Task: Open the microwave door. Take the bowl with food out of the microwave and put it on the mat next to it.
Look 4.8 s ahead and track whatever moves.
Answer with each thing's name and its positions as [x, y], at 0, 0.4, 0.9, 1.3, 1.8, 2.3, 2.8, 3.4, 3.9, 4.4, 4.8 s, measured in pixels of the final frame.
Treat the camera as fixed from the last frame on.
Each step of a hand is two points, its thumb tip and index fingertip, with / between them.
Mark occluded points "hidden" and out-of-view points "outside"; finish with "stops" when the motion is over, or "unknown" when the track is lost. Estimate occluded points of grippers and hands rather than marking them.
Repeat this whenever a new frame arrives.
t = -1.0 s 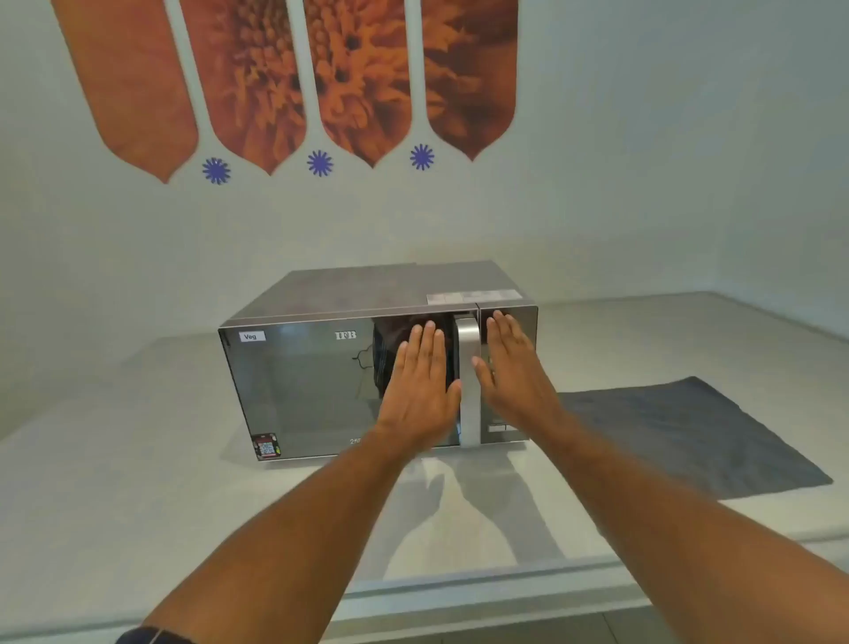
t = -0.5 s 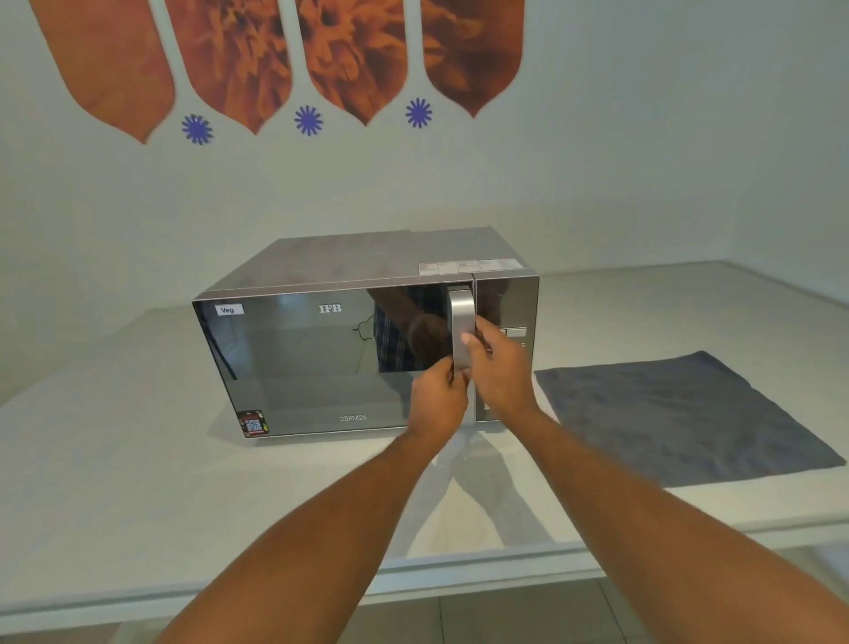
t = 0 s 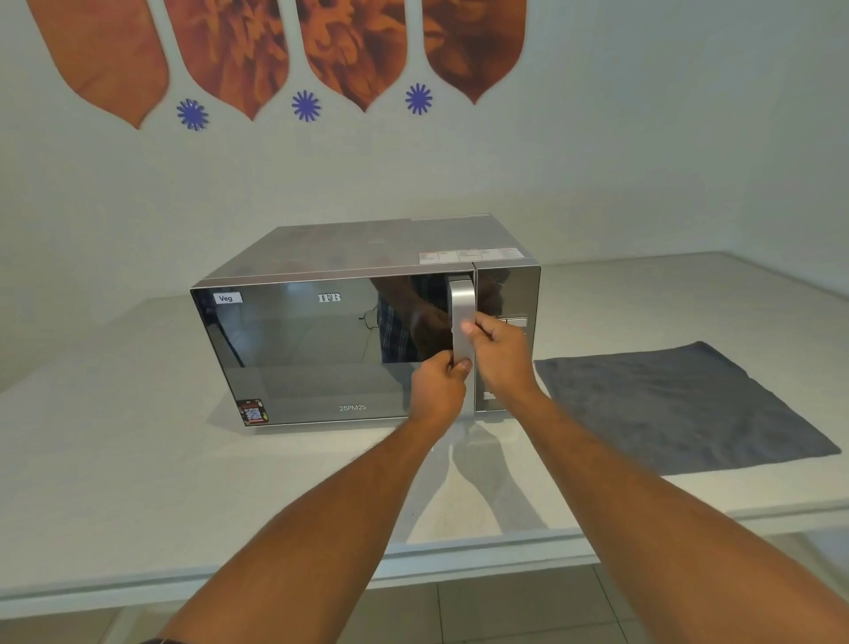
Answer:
mirrored microwave door: [340, 349] [340, 361] [319, 384] [298, 404] [262, 424] [182, 428] stops
glass bowl with orange food: hidden hidden hidden hidden [359, 333] [359, 333] [359, 333] [366, 334] [365, 331] [383, 372] [470, 421]
left hand: [466, 355]/[466, 360] [474, 391]/[463, 397] [493, 473]/[474, 431] [475, 506]/[396, 432] [354, 478]/[272, 428] [343, 398]/[322, 371] [339, 344]/[339, 334] [338, 322]/[340, 323] [338, 322]/[348, 320] [350, 374]/[349, 357] [435, 430]/[452, 400]
right hand: [467, 322]/[459, 318] [498, 322]/[486, 321] [474, 349]/[446, 359] [445, 365]/[417, 388] [394, 389]/[368, 412] [396, 371]/[380, 372] [402, 340]/[402, 329] [388, 314]/[380, 321] [389, 315]/[377, 324] [417, 354]/[400, 363] [512, 407]/[486, 408]

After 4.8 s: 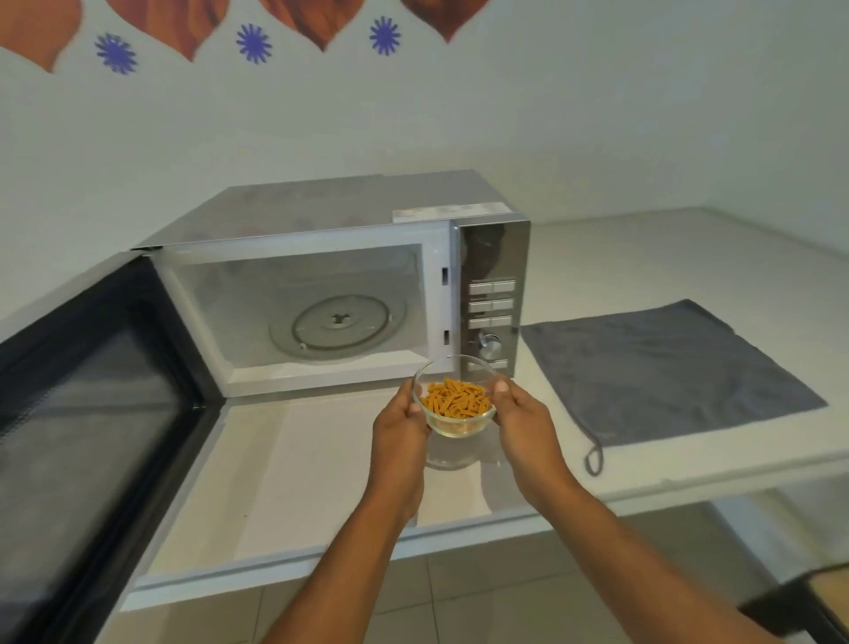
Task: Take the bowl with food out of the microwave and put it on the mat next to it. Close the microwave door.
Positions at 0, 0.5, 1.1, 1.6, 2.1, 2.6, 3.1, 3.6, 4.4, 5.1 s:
mirrored microwave door: [80, 445] [80, 445] [80, 445] [80, 445] [80, 445] [80, 445] [80, 445] outside [215, 422] [294, 354]
glass bowl with orange food: [455, 397] [597, 380] [637, 350] stops
left hand: [418, 409]/[435, 375] [559, 384]/[571, 358] [606, 344]/[626, 347] [601, 342]/[598, 334] [510, 374]/[518, 366] [323, 457]/[314, 423] [88, 565]/[85, 504] [67, 628]/[91, 629] [290, 557]/[303, 547] [415, 373]/[415, 357]
right hand: [501, 380]/[472, 382] [649, 370]/[621, 381] [684, 347]/[661, 359] [689, 338]/[684, 342] [572, 377]/[560, 377] [368, 447]/[361, 431] outside outside [350, 412]/[315, 370] [441, 349]/[439, 328]

